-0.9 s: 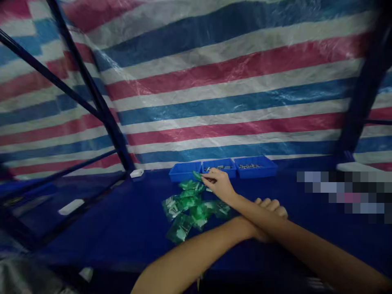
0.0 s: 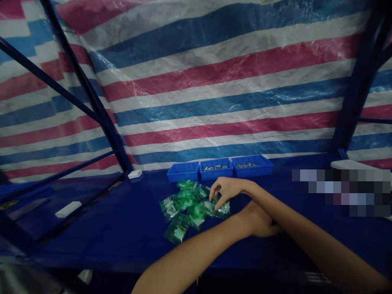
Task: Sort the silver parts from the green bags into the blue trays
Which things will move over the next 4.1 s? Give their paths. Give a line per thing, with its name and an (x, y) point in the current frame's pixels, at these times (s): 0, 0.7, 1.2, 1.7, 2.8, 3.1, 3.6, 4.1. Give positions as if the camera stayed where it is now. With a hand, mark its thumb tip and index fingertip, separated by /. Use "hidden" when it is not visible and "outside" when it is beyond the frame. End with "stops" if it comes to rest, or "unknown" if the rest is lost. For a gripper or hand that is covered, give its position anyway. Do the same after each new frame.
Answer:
small silver part: hidden (215, 188) (219, 185) (221, 178) (228, 160) (234, 158) hidden hidden
left hand: (287, 229)/(284, 222) (286, 228)/(291, 218) (272, 222)/(266, 220) (231, 168)/(235, 173) (228, 169)/(235, 176) (251, 197)/(256, 194) (259, 201)/(263, 197) (262, 205)/(266, 195)
right hand: (218, 211)/(211, 201) (218, 197)/(212, 189) (223, 192)/(217, 182) unknown

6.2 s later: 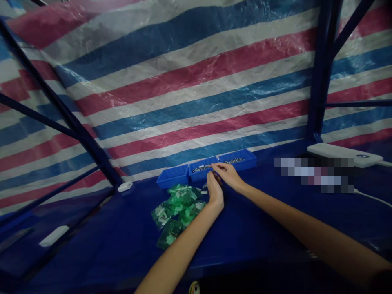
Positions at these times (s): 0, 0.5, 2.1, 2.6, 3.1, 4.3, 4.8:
small silver part: (209, 167) (217, 159) hidden hidden hidden hidden hidden
small silver part: hidden (204, 185) hidden (202, 167) (204, 167) (218, 158) hidden
left hand: (210, 170)/(218, 175) (231, 179)/(232, 181) (250, 197)/(248, 194) (247, 195)/(249, 192) (205, 168)/(211, 171) (242, 189)/(242, 184) (247, 193)/(248, 185)
right hand: (212, 166)/(209, 169) (217, 161)/(218, 165) unknown

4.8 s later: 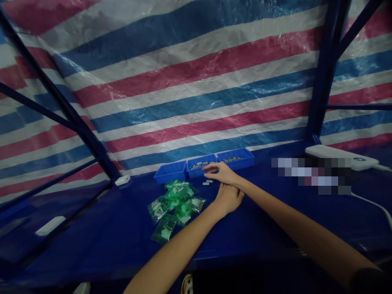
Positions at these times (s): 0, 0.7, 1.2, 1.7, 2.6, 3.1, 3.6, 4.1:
small silver part: (209, 181) (212, 157) hidden hidden hidden hidden hidden hidden
small silver part: (206, 184) (206, 184) (206, 162) (215, 160) hidden hidden hidden hidden
left hand: (243, 191)/(244, 184) (232, 182)/(235, 179) (205, 162)/(212, 170) unknown
right hand: (205, 175)/(202, 170) (211, 160)/(210, 161) (208, 165)/(206, 165) (213, 157)/(214, 163) (213, 161)/(212, 157) (212, 163)/(213, 170) (210, 162)/(210, 167) (215, 163)/(215, 165)

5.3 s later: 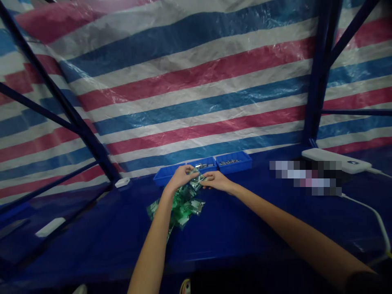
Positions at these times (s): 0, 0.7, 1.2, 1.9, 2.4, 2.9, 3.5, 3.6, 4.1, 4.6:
green parts bag: (196, 182) (205, 166) (196, 170) hidden hidden hidden hidden hidden hidden hidden
green parts bag: hidden hidden hidden hidden hidden hidden (192, 191) (195, 188) (204, 170) (188, 176)
left hand: (201, 173)/(197, 173) (202, 169)/(206, 169) (196, 173)/(197, 166) (177, 171)/(176, 168) (178, 172)/(175, 170) unknown
right hand: (199, 182)/(199, 180) (212, 168)/(209, 171) (205, 170)/(207, 167) (196, 190)/(192, 185) (194, 195)/(189, 194) (192, 203)/(189, 194) (194, 192)/(191, 192) (197, 184)/(196, 186) (201, 171)/(205, 169) (192, 180)/(195, 174)

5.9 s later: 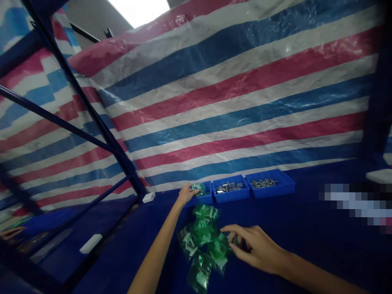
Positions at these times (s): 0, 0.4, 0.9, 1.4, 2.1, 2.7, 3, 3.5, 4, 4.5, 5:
green parts bag: (238, 243) (238, 243) (238, 243) (238, 243) (238, 243) (238, 243) (238, 243) (234, 234) (236, 225) (236, 211) (228, 219)
left hand: (200, 190)/(197, 188) (199, 190)/(193, 182) (202, 190)/(199, 186) (212, 222)/(216, 216) (217, 225)/(211, 210) (196, 196)/(197, 196) (200, 198)/(200, 197) (201, 200)/(201, 199) (201, 201)/(200, 198) (229, 214)/(228, 212) (224, 218)/(222, 223)
right hand: (233, 247)/(220, 234) (233, 250)/(224, 250) (234, 251)/(226, 223) (235, 251)/(229, 230) (235, 249)/(228, 229) (235, 249)/(226, 229) (235, 249)/(227, 229) (234, 247)/(229, 226) (233, 233)/(229, 218) (233, 220)/(233, 207) (238, 220)/(233, 219)

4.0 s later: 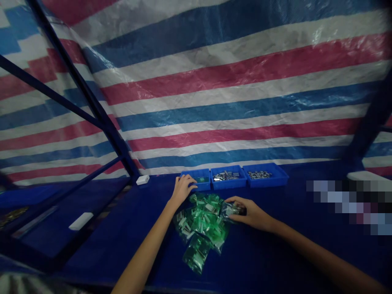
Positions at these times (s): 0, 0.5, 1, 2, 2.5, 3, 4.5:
green parts bag: (232, 210) (236, 198) (228, 204) (202, 178) stops
green parts bag: (218, 234) (218, 234) (218, 234) (218, 234) (218, 234) (222, 231) (229, 194)
left hand: (197, 186)/(197, 184) (230, 201)/(228, 198) (224, 204)/(222, 208) (200, 175)/(196, 168) (209, 225)/(206, 217) (224, 226)/(220, 232) (226, 196)/(223, 197)
right hand: (230, 217)/(225, 204) (233, 206)/(232, 194) (239, 207)/(233, 205) (231, 218)/(225, 211) (227, 231)/(223, 219) (229, 235)/(226, 231) (235, 202)/(233, 194)

